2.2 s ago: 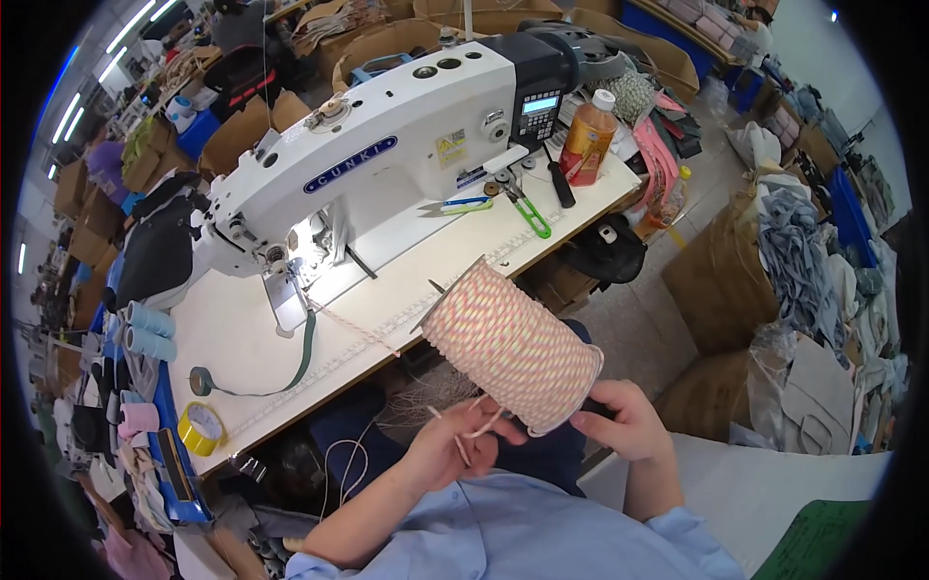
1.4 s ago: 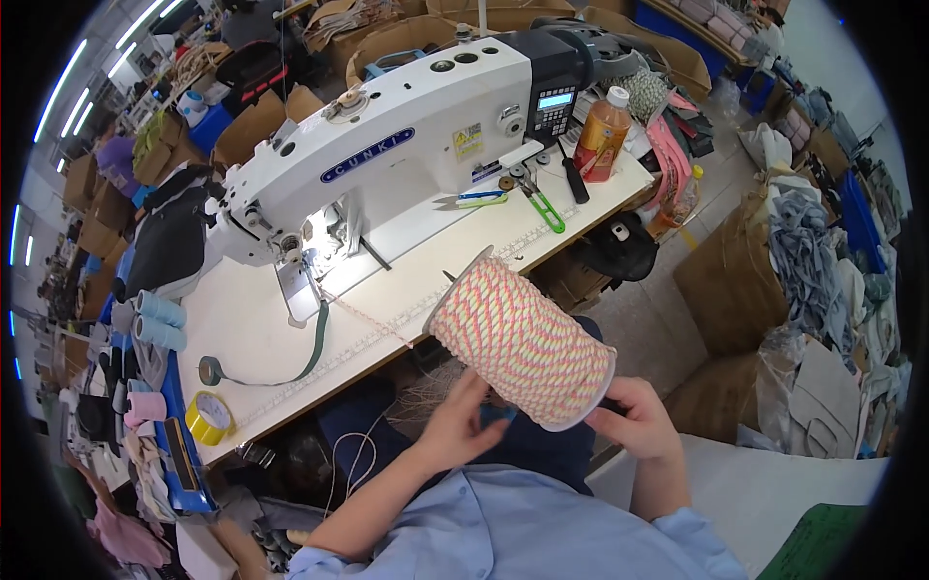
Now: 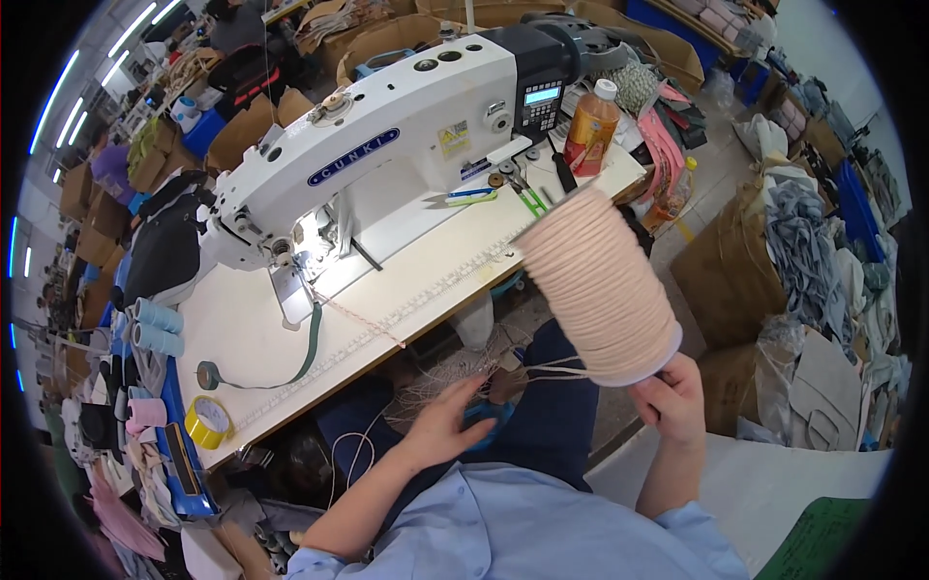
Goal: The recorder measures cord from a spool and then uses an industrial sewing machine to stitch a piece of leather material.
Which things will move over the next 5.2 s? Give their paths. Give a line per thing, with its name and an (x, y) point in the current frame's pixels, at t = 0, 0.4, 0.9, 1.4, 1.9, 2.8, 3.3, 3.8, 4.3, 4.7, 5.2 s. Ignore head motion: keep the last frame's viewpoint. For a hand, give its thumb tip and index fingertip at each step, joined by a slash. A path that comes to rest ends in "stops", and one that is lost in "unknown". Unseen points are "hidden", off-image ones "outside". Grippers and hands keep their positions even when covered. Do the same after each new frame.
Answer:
spool of pink striped cord: (599, 287) (557, 311) (575, 296) (561, 309) (534, 324) (539, 323) (549, 315) (537, 328) (536, 332) (530, 341) (538, 339)
long black-handled screwdriver: (658, 377) (628, 385) (640, 379) (630, 384) (613, 393) (616, 394) (618, 387) (614, 395) (616, 394) (611, 399) (624, 402)
loose length of pink striped cord: (530, 374) (523, 427) (525, 373) (494, 404) (502, 416) (539, 407) (510, 387) (513, 393) (460, 391) (457, 367) (423, 369)
left hand: (485, 427)/(476, 379) (514, 411)/(522, 402) (481, 416)/(479, 376) (448, 430)/(439, 433) (476, 389)/(518, 381) (510, 419)/(512, 421) (481, 382)/(476, 344) (496, 398)/(503, 389) (438, 380)/(438, 360) (447, 377)/(477, 368) (463, 389)/(454, 379)
right hand: (639, 381)/(628, 366) (611, 393)/(598, 379) (624, 387)/(612, 372) (613, 397)/(600, 378) (595, 401)/(579, 383) (595, 401)/(582, 384) (604, 397)/(589, 382) (598, 406)/(583, 389) (601, 409)/(585, 390) (594, 414)/(579, 393) (602, 415)/(588, 398)

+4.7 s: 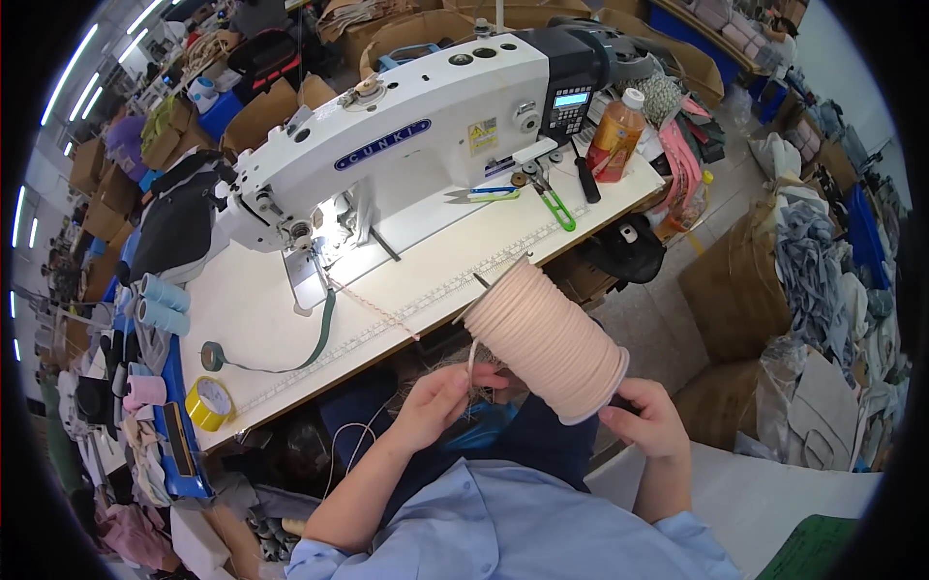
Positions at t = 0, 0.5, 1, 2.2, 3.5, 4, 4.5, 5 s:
spool of pink striped cord: (546, 341) (554, 339) (555, 341) (549, 341) (541, 337) (539, 336) (564, 322) (533, 343)
long black-handled screwdriver: (621, 403) (634, 407) (636, 409) (633, 406) (621, 406) (620, 402) (642, 397) (621, 408)
loose length of pink striped cord: (472, 362) (436, 363) (447, 359) (452, 351) (474, 366) (466, 367) (477, 386) (478, 388)
left hand: (461, 372)/(491, 365) (475, 385)/(465, 374) (462, 367)/(441, 306) (436, 351)/(440, 328) (486, 374)/(486, 332) (480, 370)/(471, 320) (463, 408)/(456, 412) (469, 398)/(487, 374)

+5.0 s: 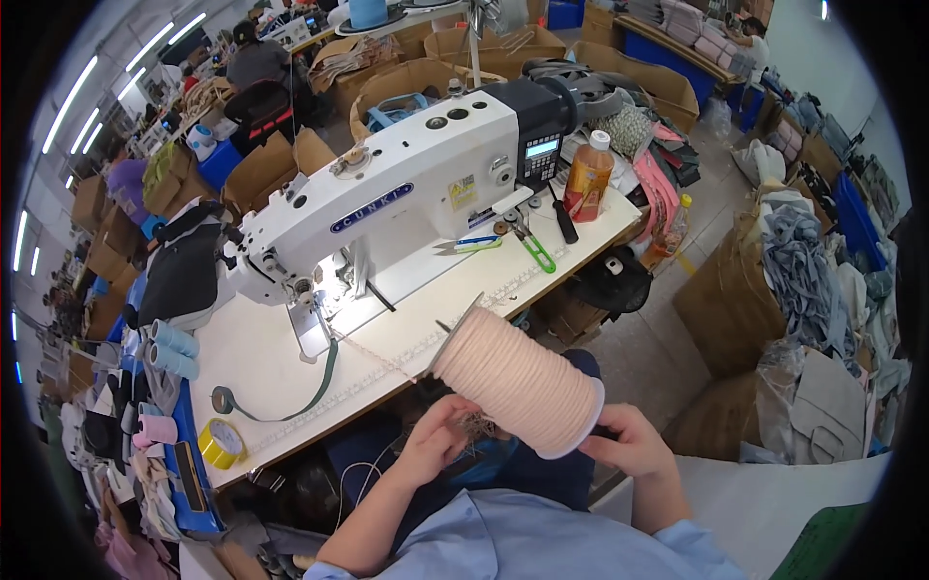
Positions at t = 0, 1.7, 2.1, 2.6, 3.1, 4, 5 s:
spool of pink striped cord: (517, 380) (510, 377) (516, 376) (526, 364) (565, 346) (513, 380) (484, 410)
long black-handled screwdriver: (604, 432) (593, 431) (595, 429) (607, 424) (637, 414) (594, 432) (575, 445)
loose length of pink striped cord: (472, 423) (509, 454) (503, 439) (482, 434) (451, 439) (491, 428) (365, 477)
left hand: (464, 433)/(479, 410) (493, 463)/(510, 454) (498, 452)/(505, 434) (465, 459)/(458, 460) (401, 463)/(394, 463) (474, 453)/(485, 420) (515, 434)/(518, 386)
right hand: (583, 446)/(564, 426) (575, 445)/(557, 428) (577, 445)/(559, 425) (588, 438)/(571, 420) (613, 423)/(598, 405) (573, 445)/(555, 429) (561, 458)/(540, 451)

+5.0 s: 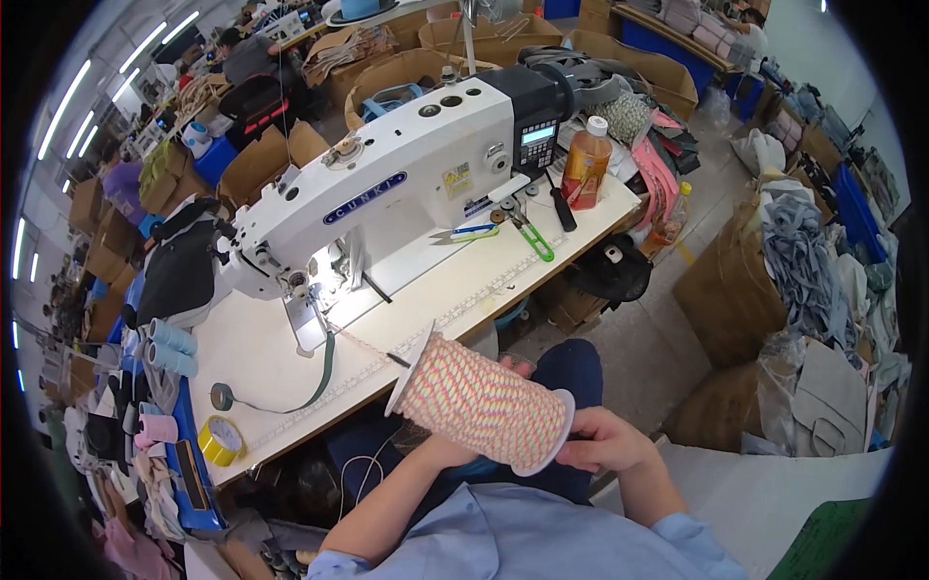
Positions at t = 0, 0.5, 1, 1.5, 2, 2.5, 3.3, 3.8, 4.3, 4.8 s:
spool of pink striped cord: (482, 402) (546, 337) (576, 317) (551, 342) (657, 244) (637, 175) (618, 176) stops
long black-handled screwdriver: (575, 436) (624, 425) (637, 412) (614, 405) (683, 312) (665, 221) (653, 229) (654, 237) (650, 245) (649, 345)
loose length of pink striped cord: (363, 471) (510, 413) (505, 408) (517, 421) (492, 395) (484, 398) stops
left hand: (514, 425)/(516, 376) (493, 423)/(501, 419) (459, 436)/(449, 410) (495, 430)/(500, 425) (453, 451)/(444, 439) (447, 464)/(437, 455) (451, 467)/(444, 460) (449, 472)/(443, 465) (447, 472)/(441, 466) (453, 466)/(446, 460)
right hand: (561, 450)/(539, 443) (608, 407)/(589, 406) (624, 393)/(608, 393) (601, 410)/(597, 416) (675, 313)/(672, 323) (652, 219)/(653, 229) (653, 208)/(642, 218) (667, 223)/(657, 223) (662, 237)/(667, 237) (653, 333)/(655, 334)

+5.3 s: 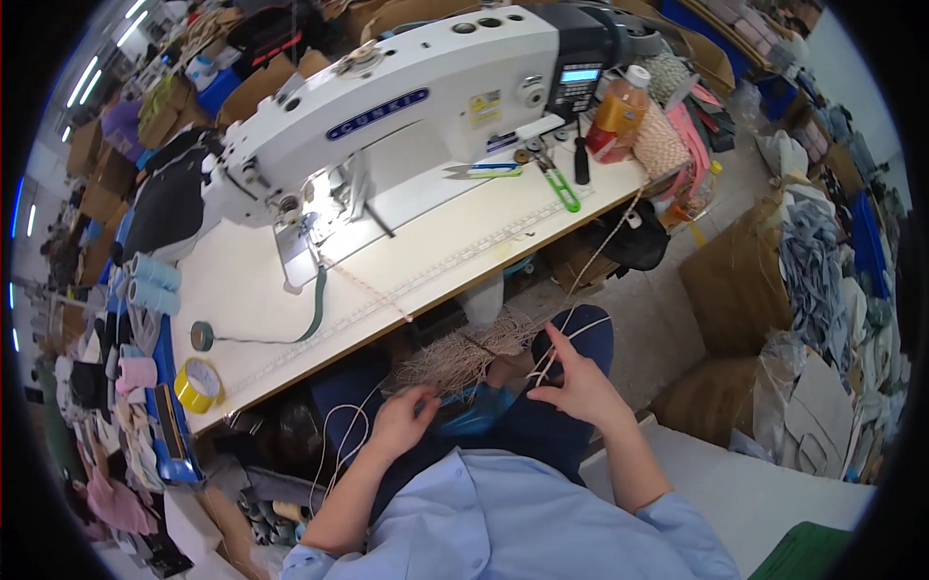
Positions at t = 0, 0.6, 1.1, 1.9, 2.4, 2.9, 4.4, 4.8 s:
long black-handled screwdriver: (525, 371) (565, 421) (653, 410) (650, 213) (669, 212) (672, 208) (647, 190) (656, 191)
loose length of pink striped cord: (540, 370) (565, 412) (464, 359) stops
left hand: (439, 405)/(433, 393) (434, 406)/(430, 386) (437, 413)/(432, 398) (428, 428)/(422, 414) (425, 426)/(419, 413) (431, 429)/(424, 418) stops
right hand: (536, 396)/(554, 328) (563, 445)/(547, 381) (661, 423)/(658, 403) (649, 218)/(658, 224) (670, 207)/(673, 214) (666, 201)/(677, 209) (656, 196)/(653, 205) (647, 192)/(658, 187)

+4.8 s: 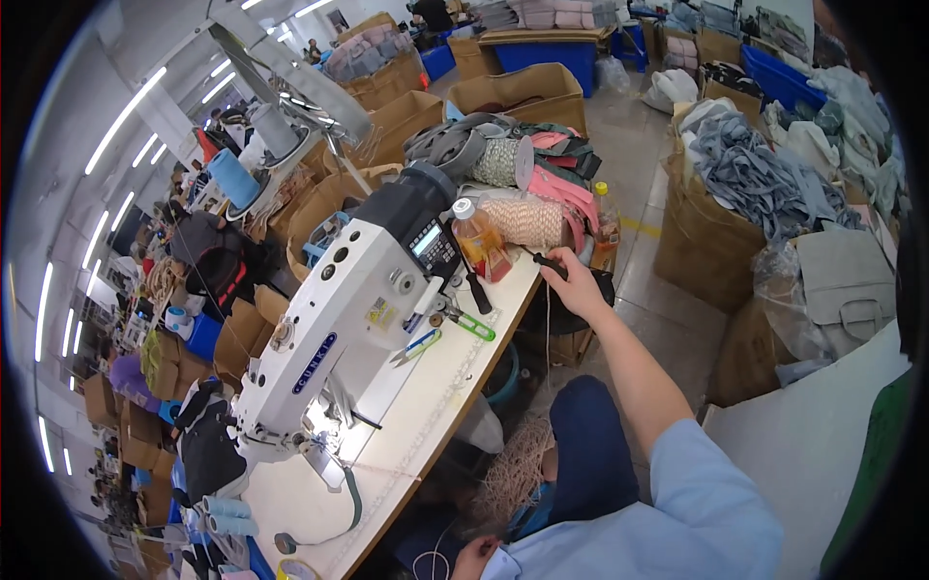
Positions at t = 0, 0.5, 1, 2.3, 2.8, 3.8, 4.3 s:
loose length of pink striped cord: (511, 471) (511, 471) (455, 577) (561, 503) (512, 504) (513, 491) (516, 481)
left hand: (496, 546)/(493, 537) (470, 568)/(442, 549) outside outside outside (414, 560)/(406, 558) outside
right hand: (545, 271)/(553, 257) (557, 467)/(555, 462) (534, 504)/(535, 499) (480, 514)/(478, 511) (537, 291)/(518, 282) (467, 519)/(467, 523) (727, 229)/(708, 248)

